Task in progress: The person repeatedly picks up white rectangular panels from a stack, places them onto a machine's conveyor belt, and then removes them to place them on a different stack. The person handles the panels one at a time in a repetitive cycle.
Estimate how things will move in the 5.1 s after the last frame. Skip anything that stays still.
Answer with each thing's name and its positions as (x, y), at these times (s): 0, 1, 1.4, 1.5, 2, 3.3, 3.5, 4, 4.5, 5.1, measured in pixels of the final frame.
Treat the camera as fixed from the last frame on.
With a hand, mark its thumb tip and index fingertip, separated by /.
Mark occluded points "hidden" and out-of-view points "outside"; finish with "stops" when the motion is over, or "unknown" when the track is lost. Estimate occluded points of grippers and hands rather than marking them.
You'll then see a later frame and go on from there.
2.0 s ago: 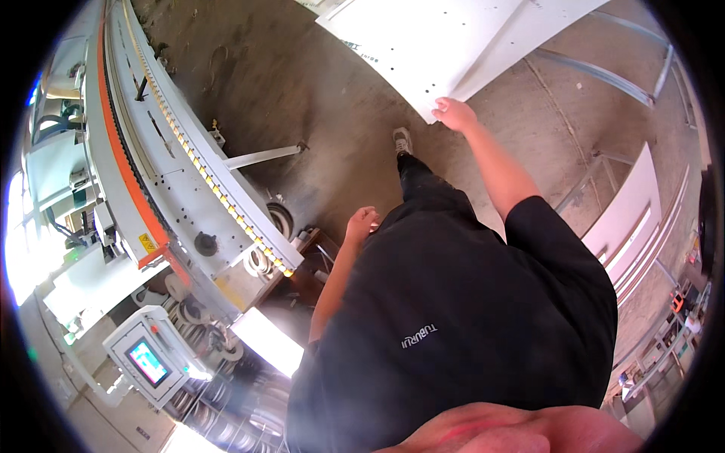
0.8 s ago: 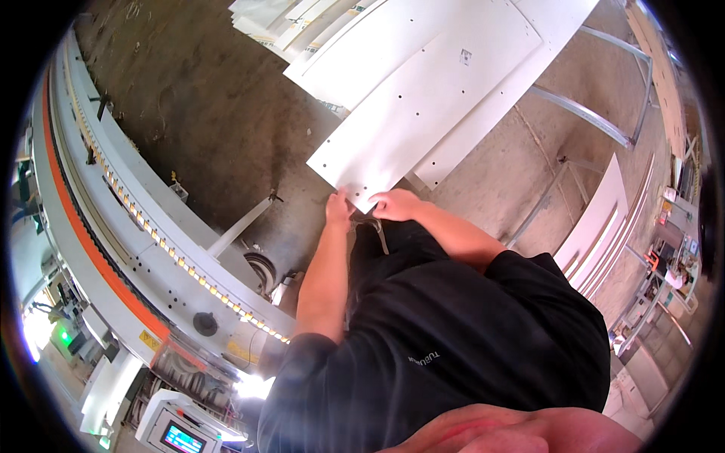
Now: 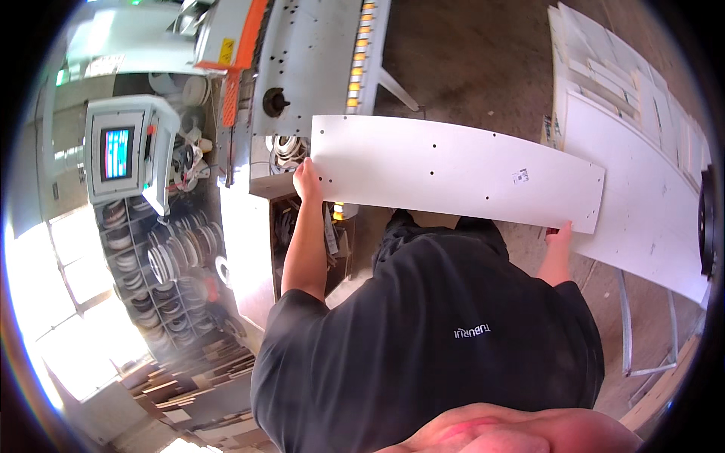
short white drilled panel: (459, 170) (383, 146) (385, 151) (374, 150) (365, 148) (370, 193) (367, 191) (350, 180) (340, 177) (342, 162)
air blow gun with long nozzle: hidden (186, 185) (190, 185) (177, 208) (204, 235) (339, 257) (382, 278) (257, 253) (306, 234) (294, 210)
left hand: (306, 159)/(315, 164) (212, 185)/(208, 187) (194, 184)/(195, 188) (182, 199)/(184, 203) (209, 237)/(204, 235) (352, 259)/(350, 254) (379, 279)/(377, 267) (270, 245)/(271, 248) (319, 236)/(319, 236) (311, 208)/(310, 199)
right hand: (571, 219)/(564, 216) (538, 230)/(532, 224) (537, 237)/(531, 231) (536, 235)/(530, 229) (540, 231)/(533, 226) (525, 222)/(517, 217) (527, 212)/(519, 210) (529, 191)/(529, 190) (539, 194)/(537, 199) (531, 210)/(533, 219)

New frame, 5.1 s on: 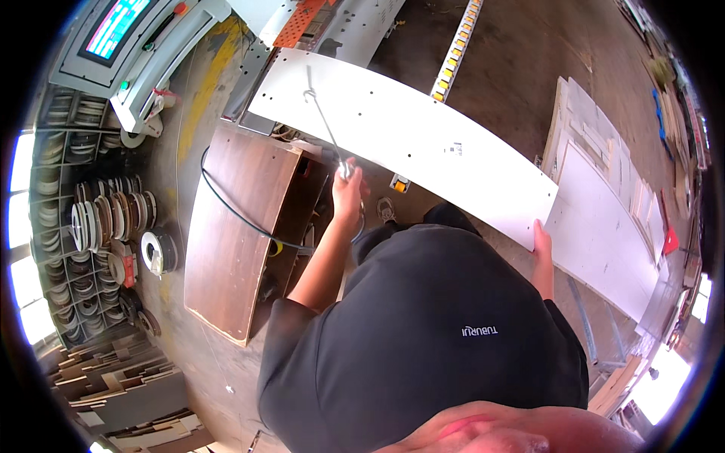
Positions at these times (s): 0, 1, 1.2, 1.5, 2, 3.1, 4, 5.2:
short white drilled panel: (413, 134) (436, 72) (437, 70) outside stops
air blow gun with long nozzle: (343, 168) (369, 79) (376, 71) (422, 135) (432, 167) (326, 159) (146, 111) hidden
left hand: (359, 172)/(354, 163) (383, 82)/(375, 75) (393, 76)/(389, 71) (428, 145)/(415, 133) (439, 179)/(425, 167) (327, 171)/(323, 159) (164, 110)/(162, 104) (419, 137)/(402, 142)
right hand: (534, 219)/(529, 228) (540, 155)/(544, 162) (542, 139)/(545, 145) (562, 149)/(552, 150) (489, 256)/(483, 257) (516, 194)/(505, 204) (474, 240)/(472, 249) (529, 249)/(520, 248)

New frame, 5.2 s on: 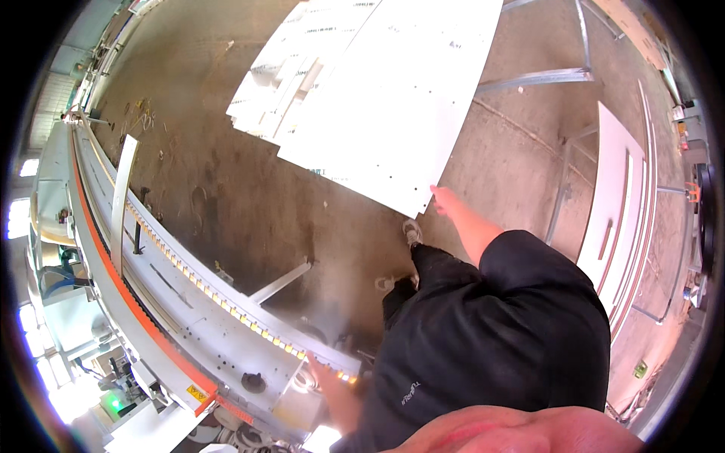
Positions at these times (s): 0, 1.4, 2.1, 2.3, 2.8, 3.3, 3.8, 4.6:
long white panel: (447, 62) (448, 84) (416, 47) (408, 60) (422, 73) (363, 163) (339, 230) (342, 237)
left hand: (307, 354)/(315, 352) (391, 242)/(389, 219) (355, 226)/(348, 212) (353, 221)/(349, 207) (363, 242)/(362, 234) (293, 326)/(298, 328) (280, 389)/(270, 395) (295, 370)/(285, 377)
right hand: (430, 187)/(431, 194) (428, 221)/(425, 230) (381, 180)/(382, 177) (410, 146)/(421, 151) (422, 163)/(426, 170) (404, 178)/(403, 187) (376, 246)/(378, 252) (422, 105)/(418, 114)

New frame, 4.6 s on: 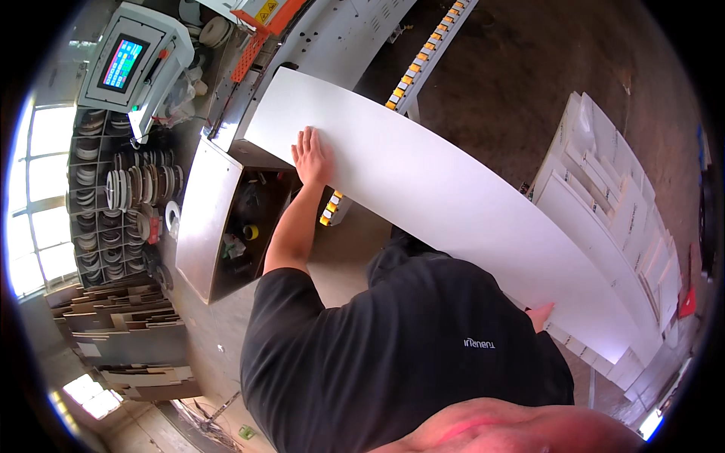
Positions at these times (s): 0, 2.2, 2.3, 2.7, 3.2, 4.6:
long white panel: (464, 204) (486, 112) (508, 121) outside stops
long white panel: (600, 247) (600, 247) (600, 247) (600, 247) (600, 247) (611, 281)
left hand: (325, 144)/(313, 129) (309, 51)/(290, 70) (315, 63)/(304, 51) (398, 61)/(402, 54) (502, 194)/(503, 188) (524, 173)/(523, 160)
right hand: (554, 301)/(547, 292) (564, 221)/(559, 221) (550, 209)/(547, 214) (476, 272)/(473, 276) (477, 271)/(473, 271) (498, 220)/(489, 229)

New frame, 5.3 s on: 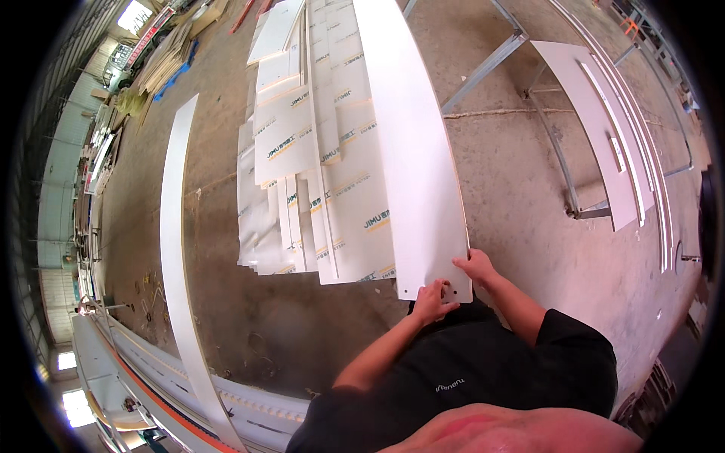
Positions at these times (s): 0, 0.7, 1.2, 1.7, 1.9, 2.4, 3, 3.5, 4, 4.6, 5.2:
long white panel: (416, 130) (410, 170) (404, 257) (439, 360) (438, 387) (435, 357) (421, 386) (414, 409) (404, 412) (358, 413) (196, 229)
left hand: (457, 305)/(448, 286) (413, 298)/(410, 293) (407, 390)/(408, 389) (430, 451)/(432, 447) outside (445, 430)/(437, 443) outside outside outside outside outside
right hand: (456, 259)/(456, 258) (446, 258)/(441, 264) (439, 166)/(440, 169) (458, 285)/(459, 287) (472, 321)/(479, 320) (432, 166)/(431, 174) (435, 188)/(436, 196) (416, 207)/(421, 212) (396, 225)/(403, 228) (356, 244)/(363, 245) (415, 315)/(433, 305)

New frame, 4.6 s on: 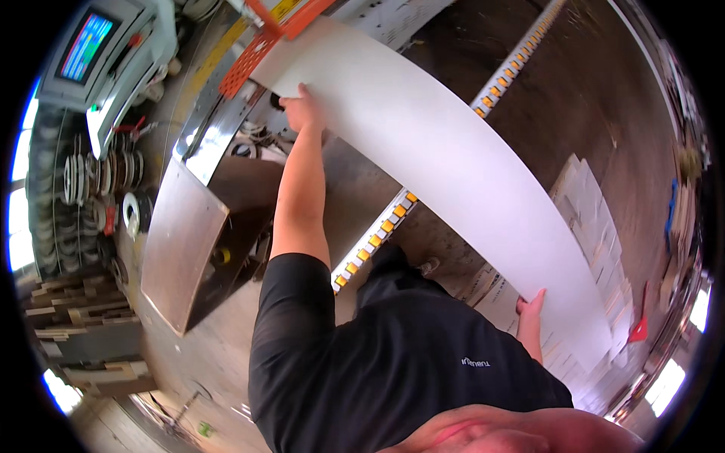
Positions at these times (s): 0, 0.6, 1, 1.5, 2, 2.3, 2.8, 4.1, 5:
long white panel: (476, 170) (651, 256) stops
long thin white strip: (579, 291) (579, 291) (579, 291) (590, 309) (576, 321) (559, 364) (484, 397) outside outside
left hand: (304, 84)/(281, 103) (345, 64)/(335, 55) (500, 260)/(503, 253) (533, 247)/(544, 240) (516, 268)/(520, 267) (466, 334)/(467, 330) (446, 385)/(440, 382) (340, 415)/(343, 410) (328, 392)/(332, 387)
right hand: (547, 289)/(537, 284) (493, 296)/(482, 309) (442, 317)/(426, 311) (435, 325)/(422, 313) (465, 320)/(454, 317) (484, 324)/(471, 325) (375, 371)/(364, 366) (267, 417)/(259, 410) (250, 416)/(249, 416)

